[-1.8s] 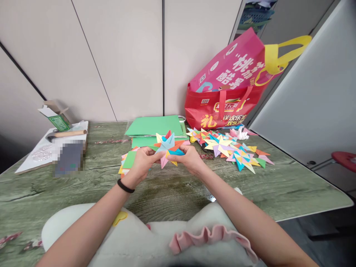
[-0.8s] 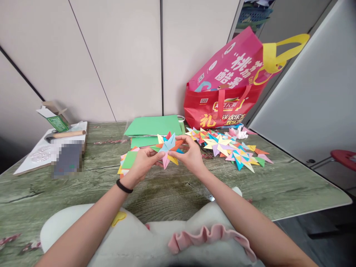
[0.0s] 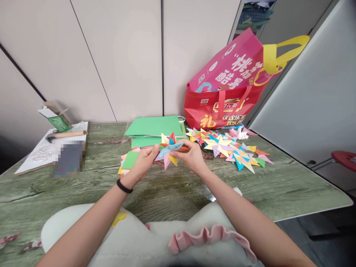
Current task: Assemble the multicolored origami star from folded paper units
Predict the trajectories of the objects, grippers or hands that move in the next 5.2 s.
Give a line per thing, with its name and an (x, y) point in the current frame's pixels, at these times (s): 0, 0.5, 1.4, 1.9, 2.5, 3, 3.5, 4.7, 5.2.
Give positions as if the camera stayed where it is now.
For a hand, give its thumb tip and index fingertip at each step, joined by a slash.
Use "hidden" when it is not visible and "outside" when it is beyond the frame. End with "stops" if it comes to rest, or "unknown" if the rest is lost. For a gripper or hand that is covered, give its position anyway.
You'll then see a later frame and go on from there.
multicolored origami star: (169, 150) (168, 150) (167, 153) (168, 154) (168, 156) (168, 160) (168, 161) (171, 158) (171, 157)
red folded paper unit: (172, 138) (170, 139) (168, 141) (169, 142) (167, 145) (165, 151) (161, 156) (162, 160) (163, 158)
left hand: (162, 146)/(165, 157) (162, 146)/(161, 156) (166, 152)/(164, 144) (166, 152)/(166, 153) (165, 152)/(164, 147) (166, 157)/(164, 153) (167, 160)/(163, 158) (169, 161)/(167, 161) (166, 159)/(168, 159)
right hand: (169, 153)/(175, 147) (169, 153)/(175, 151) (168, 157)/(173, 145) (168, 158)/(175, 145) (167, 160)/(176, 157) (168, 163)/(175, 157) (168, 163)/(175, 156) (172, 158)/(169, 154) (170, 156)/(169, 153)

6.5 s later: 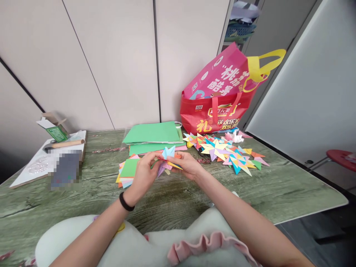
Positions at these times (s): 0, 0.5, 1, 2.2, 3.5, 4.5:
left hand: (162, 161)/(164, 159) (164, 160)/(163, 159) (166, 162)/(165, 164) (164, 158)/(161, 159) (162, 157)/(156, 146) (163, 160)/(155, 156)
right hand: (165, 159)/(168, 156) (169, 165)/(166, 155) (169, 172)/(166, 158) (165, 170)/(168, 150) (165, 163)/(164, 152) (166, 159)/(163, 153)

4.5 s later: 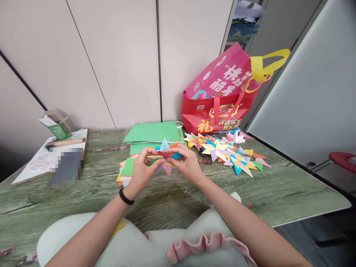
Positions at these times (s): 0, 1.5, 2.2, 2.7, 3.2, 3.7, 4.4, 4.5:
multicolored origami star: (165, 156) (164, 158) (163, 158) (164, 159) (160, 155) (157, 153) stops
red folded paper unit: (165, 154) (161, 149) (160, 148) (160, 150) (156, 146) (151, 145) (148, 143) (148, 144)
left hand: (164, 159)/(156, 156) (164, 155)/(162, 157) (164, 155)/(164, 158) (165, 157)/(162, 159) (161, 155)/(159, 155) (158, 151)/(156, 152) stops
right hand: (167, 159)/(164, 153) (166, 160)/(166, 150) (163, 169)/(164, 151) (167, 160)/(168, 146) (166, 161)/(166, 149) (165, 162)/(165, 152) (161, 169)/(160, 162) (160, 172)/(158, 165)

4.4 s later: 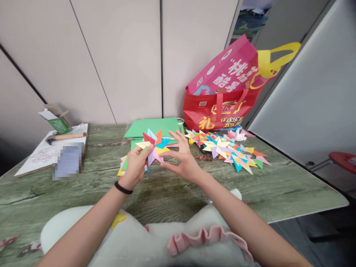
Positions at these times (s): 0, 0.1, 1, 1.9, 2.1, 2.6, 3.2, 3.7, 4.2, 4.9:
multicolored origami star: (155, 148) (155, 148) (163, 157) (167, 158) (167, 158) (167, 159) (169, 162) (168, 159) stops
red folded paper unit: (149, 139) (149, 139) (164, 148) (165, 149) (165, 148) (168, 152) (174, 155) (174, 151) (181, 142) hidden
left hand: (156, 146)/(154, 146) (157, 146)/(154, 147) (164, 157)/(165, 155) (167, 156)/(164, 151) (166, 155)/(161, 144) (167, 157)/(162, 152) (170, 159)/(164, 152) (167, 156)/(159, 149) stops
right hand: (161, 164)/(161, 157) (160, 167)/(159, 160) (156, 170)/(155, 158) (170, 150)/(170, 149) (176, 144)/(174, 143) (171, 152)/(170, 151) (174, 148)/(177, 154) (181, 145)/(182, 150) (189, 135)/(189, 143) (166, 158)/(166, 147)

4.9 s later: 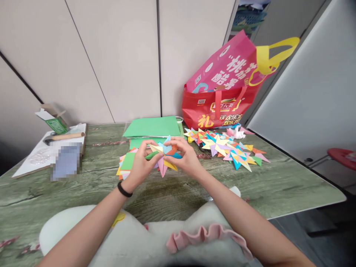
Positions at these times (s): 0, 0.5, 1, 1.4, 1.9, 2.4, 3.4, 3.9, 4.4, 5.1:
left hand: (163, 154)/(156, 147) (161, 153)/(157, 147) (161, 154)/(160, 150) (160, 153)/(161, 150) (160, 154)/(161, 154) (161, 154)/(163, 155) (160, 151)/(159, 151) (162, 152)/(157, 150) (160, 152)/(157, 151) (160, 152)/(160, 150)
right hand: (165, 157)/(164, 146) (164, 160)/(170, 139) (162, 162)/(163, 152) (163, 162)/(165, 151) (165, 163)/(165, 149) (164, 163)/(165, 150) (164, 160)/(166, 153) (164, 161)/(166, 152) (164, 161)/(165, 154) (164, 162)/(166, 157)

